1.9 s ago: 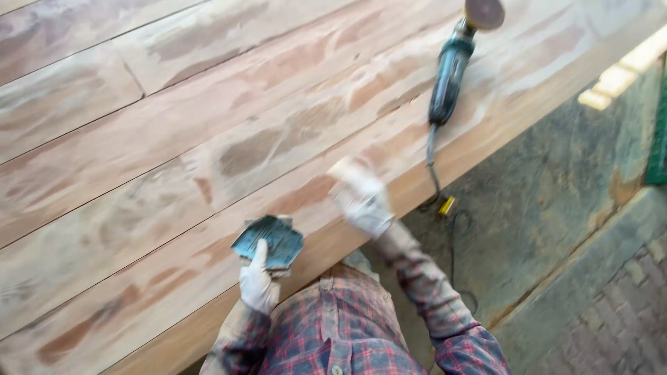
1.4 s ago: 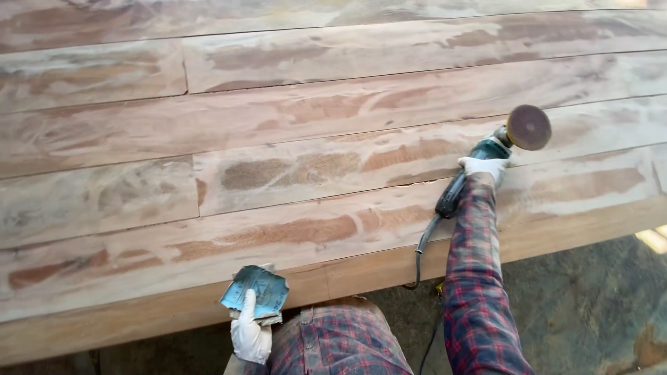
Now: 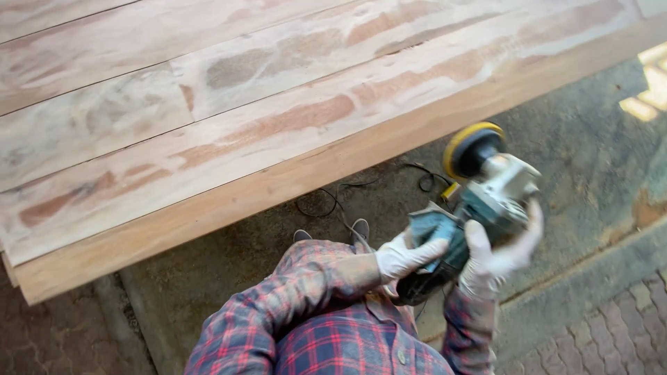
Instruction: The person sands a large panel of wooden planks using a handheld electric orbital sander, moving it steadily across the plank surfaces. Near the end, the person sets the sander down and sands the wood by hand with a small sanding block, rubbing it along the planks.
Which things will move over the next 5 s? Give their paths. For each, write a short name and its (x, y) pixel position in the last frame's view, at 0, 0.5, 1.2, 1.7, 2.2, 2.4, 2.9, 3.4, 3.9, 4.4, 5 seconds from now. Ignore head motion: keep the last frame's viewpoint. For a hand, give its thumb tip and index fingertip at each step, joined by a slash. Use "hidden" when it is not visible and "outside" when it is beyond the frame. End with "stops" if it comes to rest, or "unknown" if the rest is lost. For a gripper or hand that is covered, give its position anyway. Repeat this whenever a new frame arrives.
teal electric sander with yellow disc: (471, 217) (525, 230) (502, 192) (509, 179) (513, 174) (514, 175) (525, 188) (541, 228) (406, 198) (373, 178) (352, 179)
bunch of worn blue-backed sandpaper pieces: (427, 226) (485, 252) (448, 201) (470, 208) (470, 203) (469, 206) (488, 215) (497, 213) (392, 205) (421, 197) (398, 197)
left hand: (442, 243)/(448, 223) (498, 290)/(491, 233) (477, 226)/(472, 194) (497, 242)/(483, 202) (501, 238)/(481, 202) (501, 241)/(484, 207) (513, 251)/(481, 208) (512, 246)/(514, 221) (436, 229)/(434, 195) (400, 199)/(417, 194) (379, 199)/(398, 196)
right hand: (472, 223)/(532, 198) (527, 231)/(571, 206) (511, 195)/(530, 153) (514, 197)/(534, 169) (523, 186)/(517, 163) (523, 187)/(504, 170) (543, 198)/(512, 184) (489, 284)/(491, 249) (402, 254)/(442, 196) (380, 236)/(410, 190) (368, 235)/(394, 191)

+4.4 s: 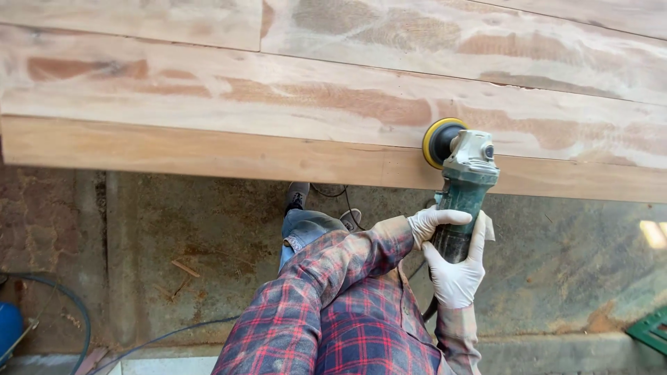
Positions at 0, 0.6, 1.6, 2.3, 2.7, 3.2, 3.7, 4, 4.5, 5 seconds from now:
teal electric sander with yellow disc: (464, 187) (442, 179) (377, 171) (308, 163) (280, 165) (225, 170) (233, 175) (406, 186) (517, 201) (512, 196)
bunch of worn blue-backed sandpaper pieces: (487, 226) (466, 215) (408, 202) (351, 183) (329, 179) (263, 178) (266, 179) (437, 218) (538, 239) (536, 232)
left hand: (465, 217)/(480, 219) (446, 208)/(464, 213) (382, 203)/(408, 200) (323, 195)/(350, 183) (301, 194)/(326, 181) (234, 194)/(272, 175) (230, 209)/(282, 191) (407, 227)/(435, 225) (519, 228)/(531, 237) (514, 221)/(530, 229)
right hand: (427, 244)/(483, 215) (411, 236)/(461, 206) (364, 238)/(403, 193) (310, 232)/(336, 177) (287, 230)/(300, 175) (258, 231)/(255, 175) (270, 245)/(276, 186) (379, 262)/(428, 216) (480, 254)/(532, 227) (477, 251)/(525, 222)

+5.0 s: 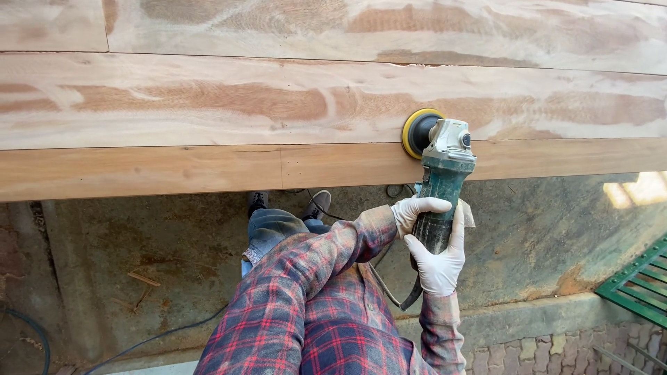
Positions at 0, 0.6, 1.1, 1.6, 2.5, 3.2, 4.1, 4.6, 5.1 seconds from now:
teal electric sander with yellow disc: (443, 177) (423, 179) (398, 184) (356, 183) (221, 196) (336, 129) (645, 110) (652, 98) (645, 91)
bunch of worn blue-backed sandpaper pieces: (467, 215) (449, 215) (424, 220) (389, 216) (256, 216) (395, 166) (603, 124) (663, 141) (657, 133)
left hand: (445, 204)/(463, 211) (425, 207)/(442, 209) (399, 216)/(422, 218) (360, 217)/(383, 211) (216, 238)/(271, 219) (342, 183)/(392, 166) (651, 128)/(650, 148) (659, 116)/(658, 138) (647, 113)/(650, 127)
right hand: (407, 239)/(457, 204) (391, 242)/(439, 207) (369, 251)/(417, 212) (335, 254)/(378, 210) (243, 265)/(265, 209) (322, 238)/(375, 157) (600, 164)/(652, 136) (606, 151)/(655, 127) (598, 148)/(647, 124)

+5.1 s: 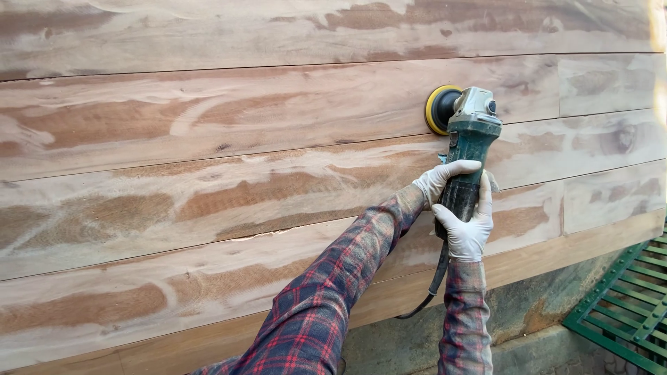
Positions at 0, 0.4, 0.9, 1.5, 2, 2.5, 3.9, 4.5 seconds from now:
teal electric sander with yellow disc: (469, 142) (460, 142) (432, 140) (386, 146) (348, 152) (322, 161) (501, 132) (448, 127)
bunch of worn blue-backed sandpaper pieces: (492, 182) (486, 183) (460, 178) (418, 182) (385, 182) (364, 184) (528, 171) (481, 164)
left hand: (476, 164)/(488, 175) (469, 165)/(482, 180) (442, 162)/(457, 176) (396, 171)/(415, 178) (358, 178)/(378, 178) (333, 188)/(363, 180) (509, 155)/(514, 165) (459, 150)/(468, 158)
right hand: (436, 207)/(481, 174) (430, 209)/(473, 174) (405, 209)/(450, 169) (367, 221)/(407, 176) (337, 231)/(374, 179) (327, 240)/(353, 182) (471, 198)/(516, 158) (426, 198)/(467, 153)

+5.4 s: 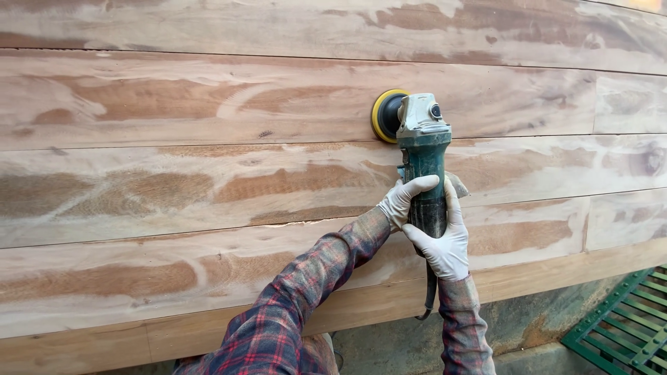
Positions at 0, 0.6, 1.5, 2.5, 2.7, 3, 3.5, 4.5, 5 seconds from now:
teal electric sander with yellow disc: (423, 152) (466, 152) (523, 154) (394, 180) (388, 170) (383, 154) (226, 118) (351, 116) (439, 126)
bunch of worn blue-backed sandpaper pieces: (457, 185) (497, 188) (548, 194) (433, 217) (428, 207) (420, 193) (284, 151) (397, 150) (477, 162)
left hand: (433, 179)/(450, 180) (476, 178)/(487, 183) (530, 178)/(530, 184) (405, 205)/(427, 207) (400, 193)/(428, 202) (395, 173)/(422, 189) (233, 146)/(288, 143) (362, 140)/(396, 139) (451, 149)/(470, 154)
right hand: (406, 227)/(446, 180) (442, 225)/(483, 183) (493, 217)/(536, 181) (380, 260)/(419, 205) (372, 253)/(412, 197) (357, 234)/(401, 180) (243, 214)/(283, 140) (347, 205)/(383, 142) (420, 207)/(461, 154)

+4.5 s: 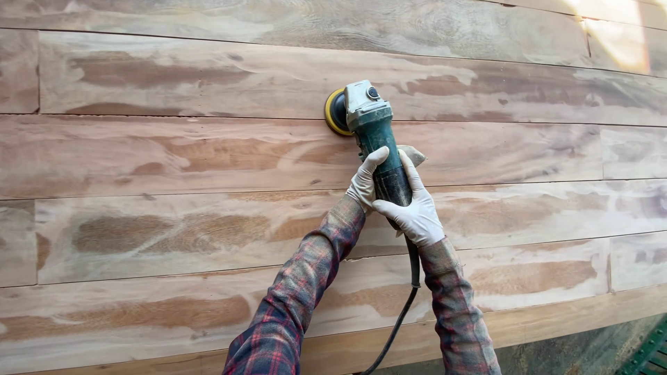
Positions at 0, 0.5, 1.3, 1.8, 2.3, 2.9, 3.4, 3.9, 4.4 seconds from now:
teal electric sander with yellow disc: (373, 133) (446, 139) (522, 112) (421, 108) (333, 93) (367, 105) (348, 122) (463, 125) (391, 115)
bunch of worn blue-backed sandpaper pieces: (413, 156) (482, 165) (556, 149) (462, 138) (382, 123) (412, 136) (391, 151) (493, 165) (430, 150)
left hand: (383, 149)/(411, 151) (458, 154)/(476, 160) (531, 126)/(536, 137) (432, 120)/(443, 127) (347, 106)/(375, 115) (379, 120)/(397, 124) (358, 138)/(391, 147) (470, 136)/(480, 150) (402, 129)/(415, 138)
right hand: (375, 206)/(400, 154) (438, 207)/(468, 160) (504, 180)/(541, 138) (412, 186)/(447, 129) (336, 177)/(369, 114) (360, 187)/(397, 132) (350, 201)/(378, 143) (436, 189)/(473, 151) (375, 191)/(409, 140)

